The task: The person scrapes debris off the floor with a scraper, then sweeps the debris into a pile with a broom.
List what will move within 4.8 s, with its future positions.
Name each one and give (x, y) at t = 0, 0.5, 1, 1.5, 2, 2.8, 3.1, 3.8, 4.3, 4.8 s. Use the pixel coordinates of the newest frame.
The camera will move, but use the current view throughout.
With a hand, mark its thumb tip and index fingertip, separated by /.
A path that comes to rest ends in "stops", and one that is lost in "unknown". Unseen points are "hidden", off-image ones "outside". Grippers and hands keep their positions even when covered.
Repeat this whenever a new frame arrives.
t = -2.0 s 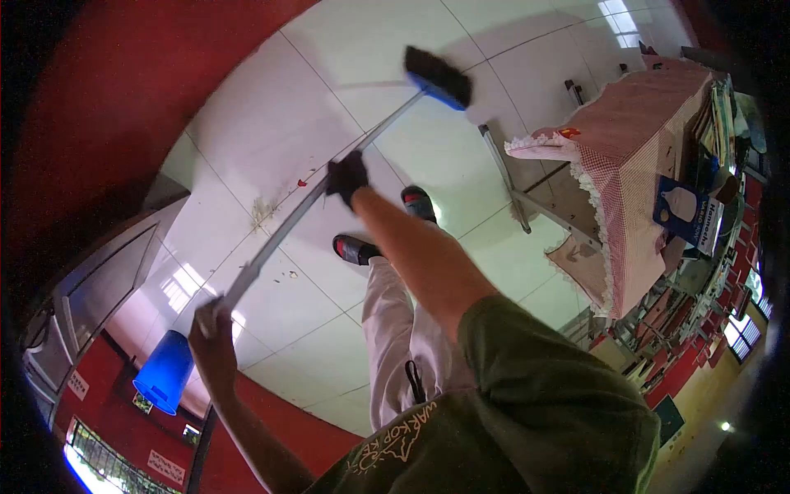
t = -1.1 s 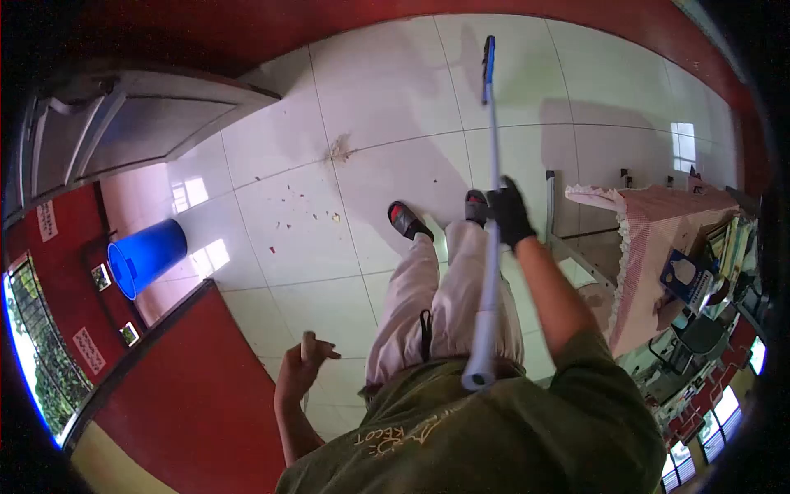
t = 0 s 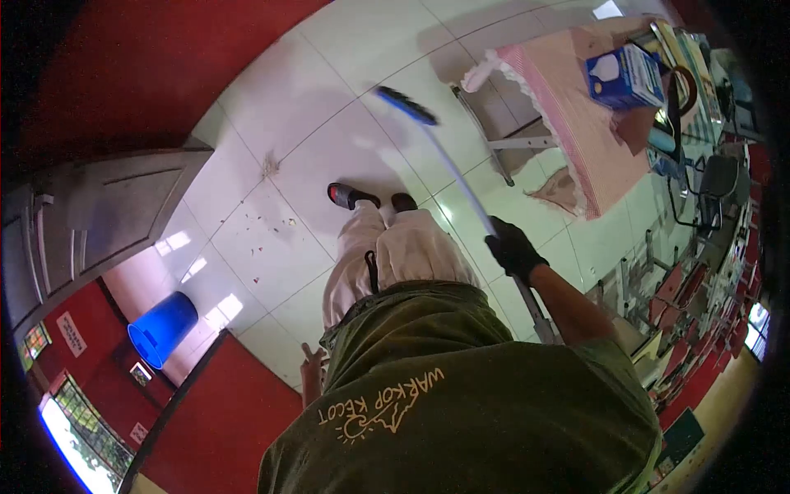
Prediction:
broom with blue head and pale handle: (467, 191) (470, 222) (402, 220) (369, 171) (278, 196) outside (261, 44) (250, 20) (241, 48) (176, 61)
metal scraper with wooden handle: (310, 359) (315, 364) (343, 388) (327, 370) (271, 354) (242, 269) (232, 229) (210, 151) (244, 165) (69, 204)
pile of dust and paint flakes: (269, 167) (269, 167) (269, 167) (269, 167) (267, 173) (259, 190) stops
left hand: (318, 348)/(323, 354) (322, 356)/(324, 361) (344, 384)/(350, 385) (323, 362)/(330, 362) (276, 348)/(283, 349) (233, 207)/(241, 210) (228, 211)/(235, 213) (216, 135)/(223, 152) (244, 156)/(255, 166) (69, 191)/(70, 199)
right hand: (491, 237)/(490, 220) (490, 258)/(486, 242) (426, 244)/(426, 243) (404, 207)/(404, 192) (305, 216)/(307, 211) (339, 2)/(343, 3) (276, 47)/(284, 50) (268, 13)/(268, 17) (256, 39)/(260, 39) (188, 47)/(192, 46)

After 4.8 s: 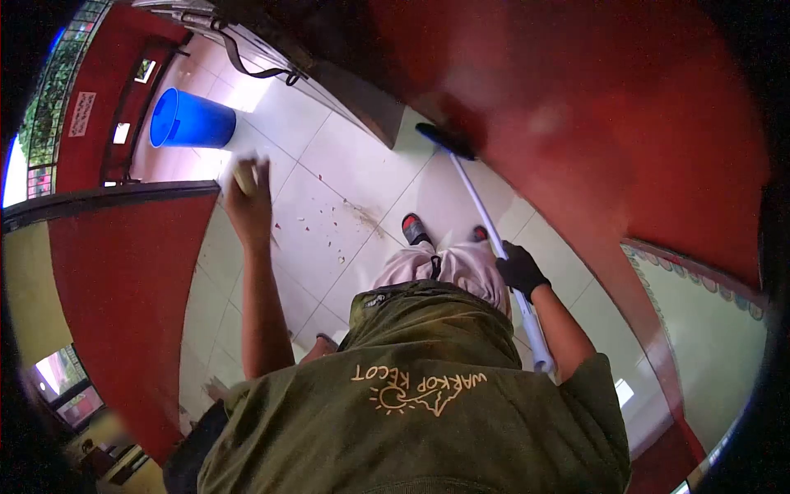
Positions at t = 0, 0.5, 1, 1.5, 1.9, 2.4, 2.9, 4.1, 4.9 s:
broom with blue head and pale handle: (486, 222) (422, 199) (378, 186) (503, 307) (387, 284) (501, 368) (466, 392) (322, 303) (282, 301)
metal scraper with wooden handle: (247, 180) (317, 238) (332, 353) (303, 344) (294, 362) (302, 371) (297, 390) (258, 383) (246, 367)
pile of dust and paint flakes: (362, 215) (362, 215) (362, 215) (362, 215) (362, 215) (362, 215) (362, 215) (333, 218) (291, 184)
left hand: (265, 161)/(256, 162) (333, 231)/(323, 225) (342, 349)/(342, 353) (310, 327)/(312, 328) (304, 359)/(302, 356) (311, 364)/(308, 362) (307, 391)/(305, 390) (264, 380)/(265, 378) (251, 360)/(255, 360)
right hand: (498, 262)/(503, 245) (422, 233)/(425, 232) (391, 203)/(393, 206) (499, 332)/(505, 326) (397, 305)/(397, 304) (492, 392)/(497, 387) (455, 403)/(454, 402) (334, 327)/(338, 331) (295, 323)/(296, 326)

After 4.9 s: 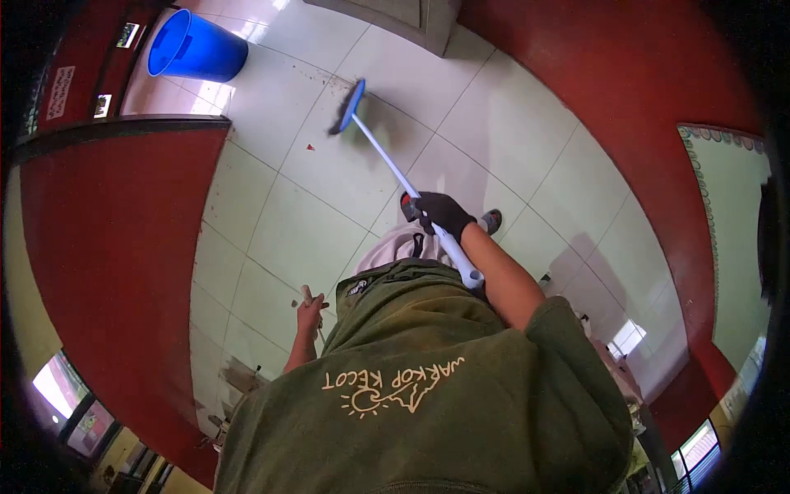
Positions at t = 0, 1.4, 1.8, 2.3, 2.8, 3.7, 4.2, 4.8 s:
broom with blue head and pale handle: (397, 174) (623, 310) (632, 310) (661, 300) (676, 262) (683, 246) stops
metal scraper with wooden handle: (312, 310) (452, 217) (500, 179) (614, 115) (590, 211) (628, 180) (696, 169) (661, 258)
pile of dust and paint flakes: (333, 90) (349, 83) stops
left hand: (322, 296)/(322, 298) (475, 211)/(461, 212) (515, 181)/(500, 182) (629, 120)/(615, 116) (602, 205)/(588, 208) (635, 181)/(624, 177) (697, 196)/(702, 188) (570, 230)/(558, 230)
right hand: (419, 204)/(418, 210) (647, 327)/(650, 324) (660, 323)/(663, 319) (687, 307)/(691, 306) (707, 261)/(709, 261) (677, 246)/(679, 238) (711, 203)/(703, 198) (658, 268)/(657, 269)

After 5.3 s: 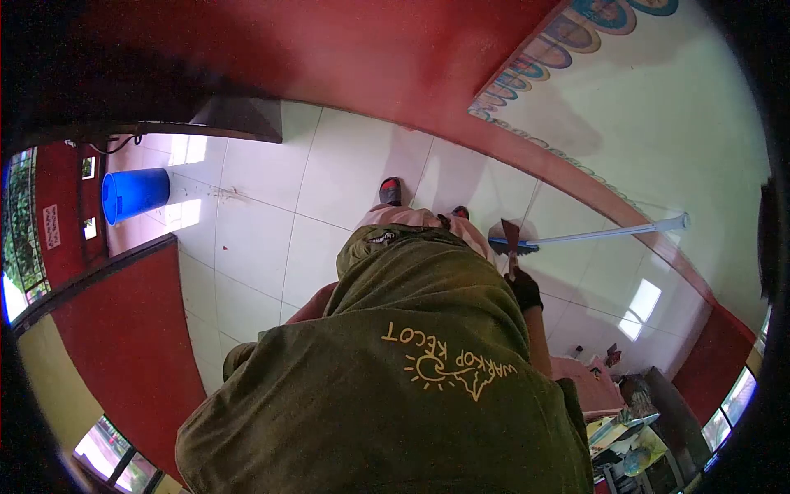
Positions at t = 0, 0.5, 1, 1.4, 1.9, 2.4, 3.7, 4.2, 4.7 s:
metal scraper with wooden handle: (512, 251) (501, 239) (486, 259) (453, 260) (435, 261) (447, 180) (457, 157) stops
left hand: (356, 291)/(356, 291) (349, 296)/(358, 297) (351, 260)/(351, 258) (323, 240)/(329, 240) (303, 262)/(312, 265) (376, 186)/(377, 182) (421, 180)/(399, 159) stops
right hand: (506, 278)/(511, 272) (508, 290)/(511, 263) (481, 264)/(483, 255) (447, 266)/(456, 260) (432, 286)/(430, 281) (445, 181)/(444, 184) (455, 151)/(454, 155) stops

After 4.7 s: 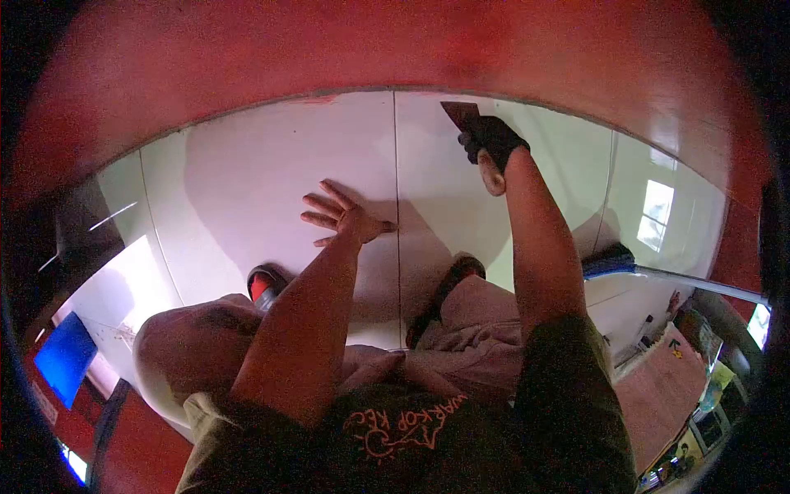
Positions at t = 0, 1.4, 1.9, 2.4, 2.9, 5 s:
metal scraper with wooden handle: (475, 135) (523, 162) (539, 144) (541, 142) (574, 153) (427, 191)
left hand: (394, 220)/(322, 185) (393, 225)/(322, 187) (396, 224)/(323, 187) (398, 223)/(323, 187) (395, 225)/(322, 188) (380, 213)/(328, 181)
right hand: (464, 119)/(464, 131) (511, 143)/(510, 158) (528, 127)/(530, 141) (537, 133)/(537, 144) (577, 136)/(576, 146) (416, 169)/(415, 184)

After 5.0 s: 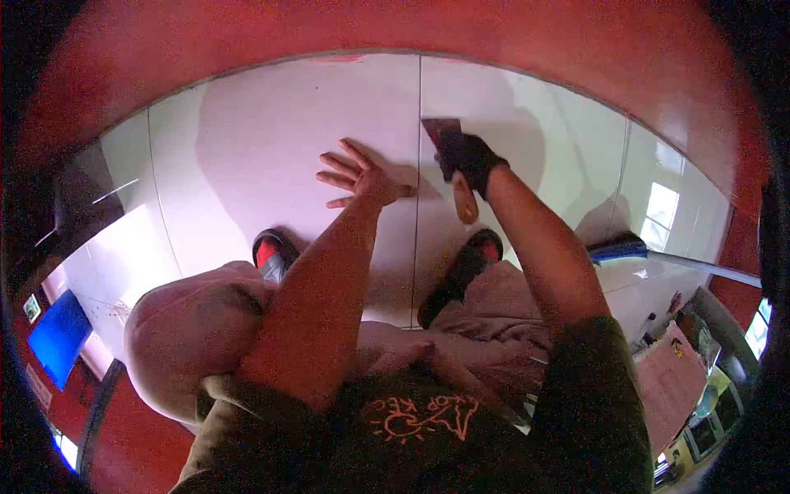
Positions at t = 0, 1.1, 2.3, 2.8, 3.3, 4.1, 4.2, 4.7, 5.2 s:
metal scraper with wooden handle: (452, 154) (441, 96) (457, 104) (457, 99) (463, 93) (475, 95) (474, 101) (486, 100) (485, 96)
right hand: (442, 130)/(439, 148) (426, 84)/(427, 99) (445, 73)/(443, 89) (451, 68)/(444, 82) (454, 73)/(451, 82) (463, 72)/(459, 82) (465, 73)/(462, 84) (477, 77)/(474, 86) (470, 78)/(470, 87)

